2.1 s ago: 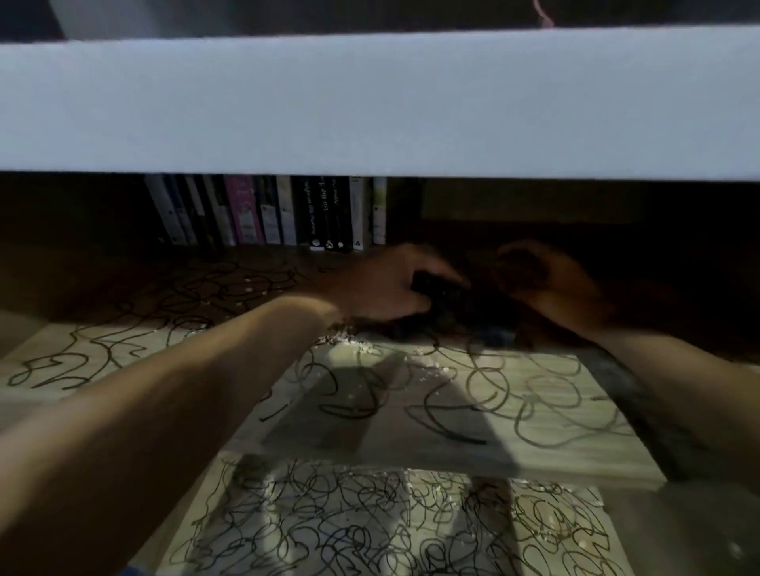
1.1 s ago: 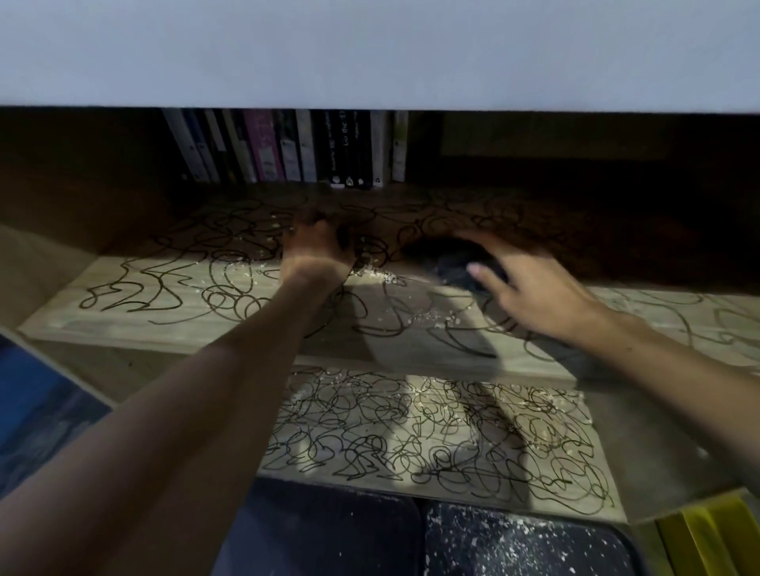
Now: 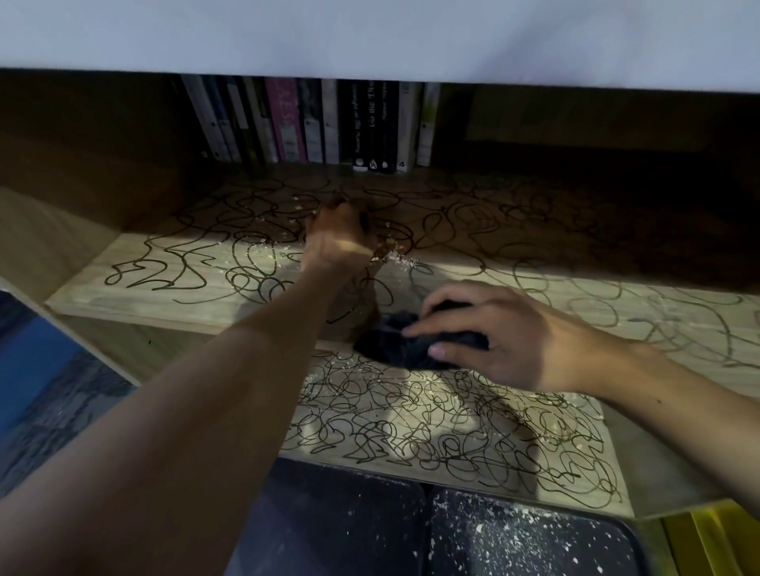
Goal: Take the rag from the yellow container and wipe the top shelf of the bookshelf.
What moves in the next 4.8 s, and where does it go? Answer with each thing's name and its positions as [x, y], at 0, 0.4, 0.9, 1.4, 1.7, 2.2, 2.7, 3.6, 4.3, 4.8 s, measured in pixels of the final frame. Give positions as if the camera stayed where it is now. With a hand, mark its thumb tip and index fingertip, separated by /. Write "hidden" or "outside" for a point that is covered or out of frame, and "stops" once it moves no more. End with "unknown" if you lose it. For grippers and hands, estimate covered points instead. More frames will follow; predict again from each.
dark gray rag: [422, 341] [525, 213] [440, 180] [373, 202] [376, 197] [389, 251] [386, 280] [408, 265] [375, 189] [326, 200]
left hand: [365, 219]/[369, 216] [327, 210]/[330, 203] [305, 213]/[298, 206] [299, 216]/[295, 211] [301, 212]/[298, 206] [299, 214]/[298, 207] [303, 218]/[297, 212] [301, 223]/[292, 209] [246, 207]/[246, 205] [248, 214]/[250, 201]
right hand: [427, 350]/[397, 327] [520, 216]/[505, 199] [430, 186]/[433, 170] [369, 209]/[361, 194] [377, 207]/[367, 192] [387, 260]/[371, 248] [377, 282]/[356, 265] [372, 257]/[352, 241] [371, 190]/[366, 180] [327, 198]/[317, 188]

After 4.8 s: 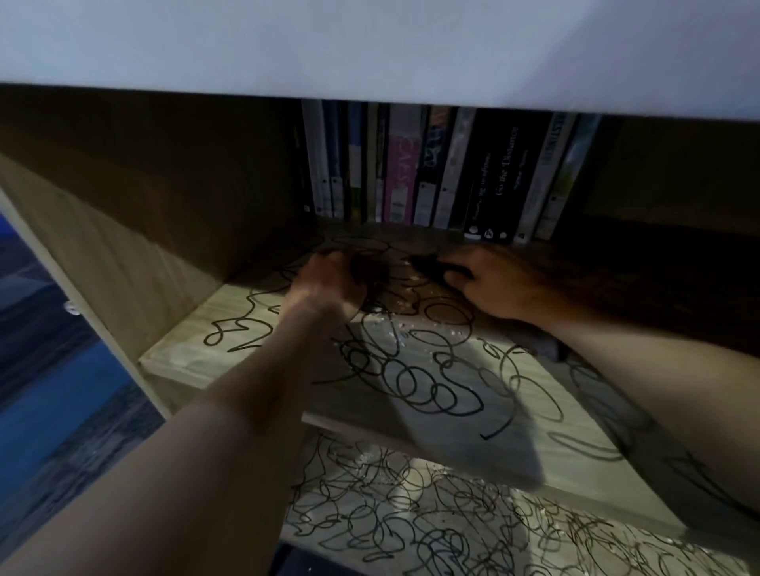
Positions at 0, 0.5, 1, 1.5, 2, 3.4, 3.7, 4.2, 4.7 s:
dark gray rag: [442, 270] [449, 359] [448, 400] [429, 393] [434, 422] [380, 219] [311, 232] [390, 259] [376, 269]
left hand: [357, 278]/[356, 263] [356, 278]/[356, 263] [357, 279]/[355, 265] [356, 281]/[352, 262] [356, 277]/[357, 259] [316, 271]/[314, 264] [317, 261]/[315, 258] [319, 246]/[319, 243] [314, 252]/[306, 259]
right hand: [446, 268]/[431, 255] [447, 373]/[411, 346] [440, 411]/[411, 389] [407, 403]/[380, 376] [425, 434]/[390, 400] [380, 219]/[368, 209] [320, 233]/[303, 229] [398, 282]/[370, 281] [383, 281]/[350, 275]

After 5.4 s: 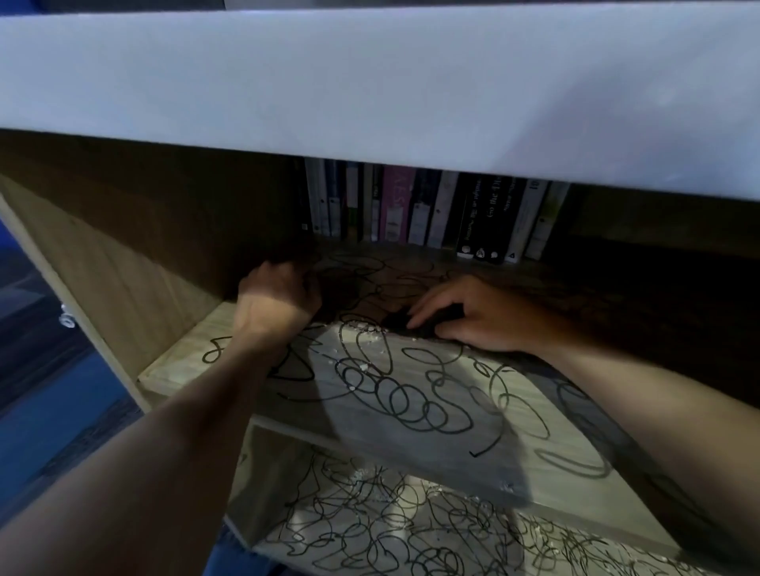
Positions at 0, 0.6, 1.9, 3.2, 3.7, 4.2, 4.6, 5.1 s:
dark gray rag: [430, 319] [425, 407] [464, 280] [392, 338] [425, 371] [430, 430] [432, 411] [430, 423]
left hand: [313, 269]/[305, 278] [334, 300]/[319, 294] [262, 289]/[272, 282] [247, 296]/[239, 313] [243, 301]/[235, 317] [250, 312]/[244, 317] [251, 310]/[248, 319] [249, 306]/[250, 305]
right hand: [436, 330]/[403, 326] [424, 408]/[394, 387] [460, 285]/[445, 276] [404, 339]/[376, 343] [404, 364]/[377, 357] [412, 424]/[376, 413] [413, 397]/[382, 384] [416, 403]/[380, 397]

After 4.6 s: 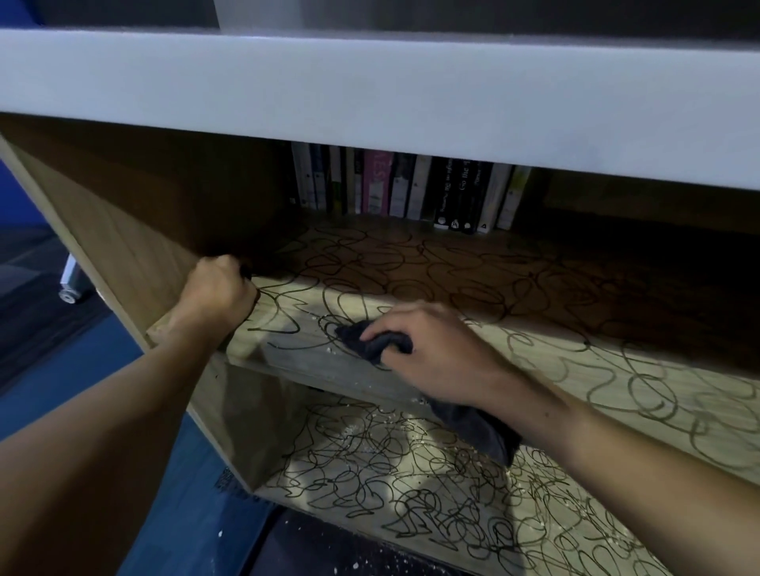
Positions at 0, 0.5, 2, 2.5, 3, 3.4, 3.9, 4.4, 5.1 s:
dark gray rag: [398, 354] [394, 361] hidden [296, 239] [266, 307] [263, 262] [354, 327] [312, 285] [438, 345]

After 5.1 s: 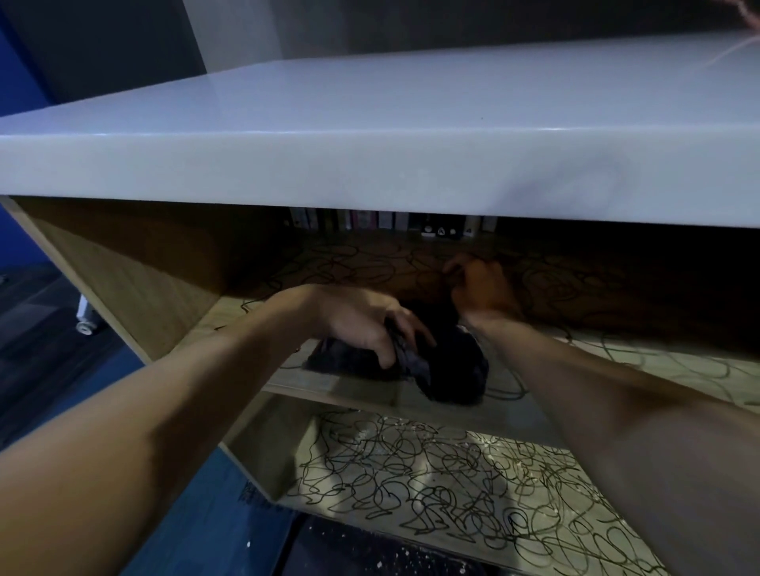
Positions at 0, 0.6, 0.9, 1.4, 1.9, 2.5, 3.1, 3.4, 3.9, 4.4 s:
dark gray rag: [425, 354] [352, 342] [344, 323] [335, 301] [358, 255] [409, 250] [404, 253] [429, 277] [442, 274] [443, 273]
left hand: [390, 371]/[426, 369] [335, 340]/[352, 332] unknown
right hand: [462, 289]/[442, 271] [458, 293]/[439, 280] [457, 290]/[436, 274] [455, 286]/[444, 268] [505, 255]/[506, 247] [534, 253]/[534, 245] stops

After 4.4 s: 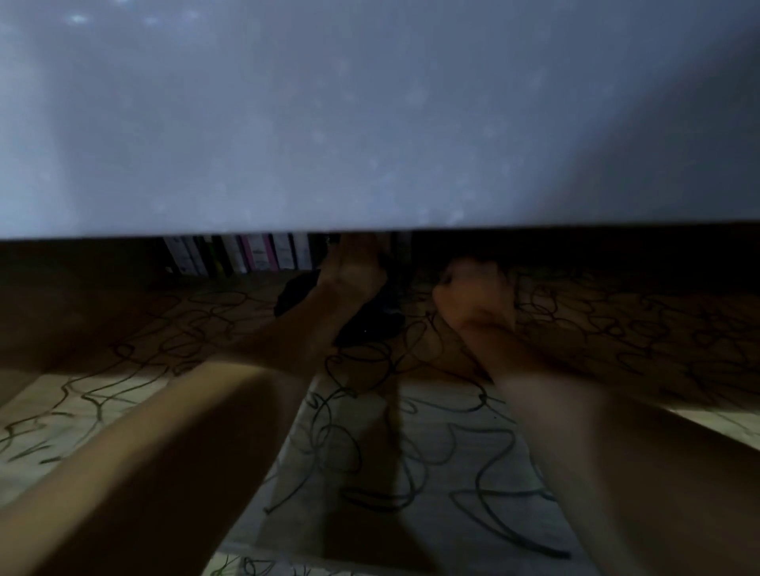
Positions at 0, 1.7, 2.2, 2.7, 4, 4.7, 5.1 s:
dark gray rag: [356, 316] hidden hidden [358, 320] [370, 382] outside [83, 465]
right hand: [444, 284]/[446, 276] [440, 286]/[442, 277] [445, 284]/[440, 280] [442, 285]/[440, 277] [447, 317]/[425, 299] [322, 367]/[296, 367] [90, 328]/[158, 341]

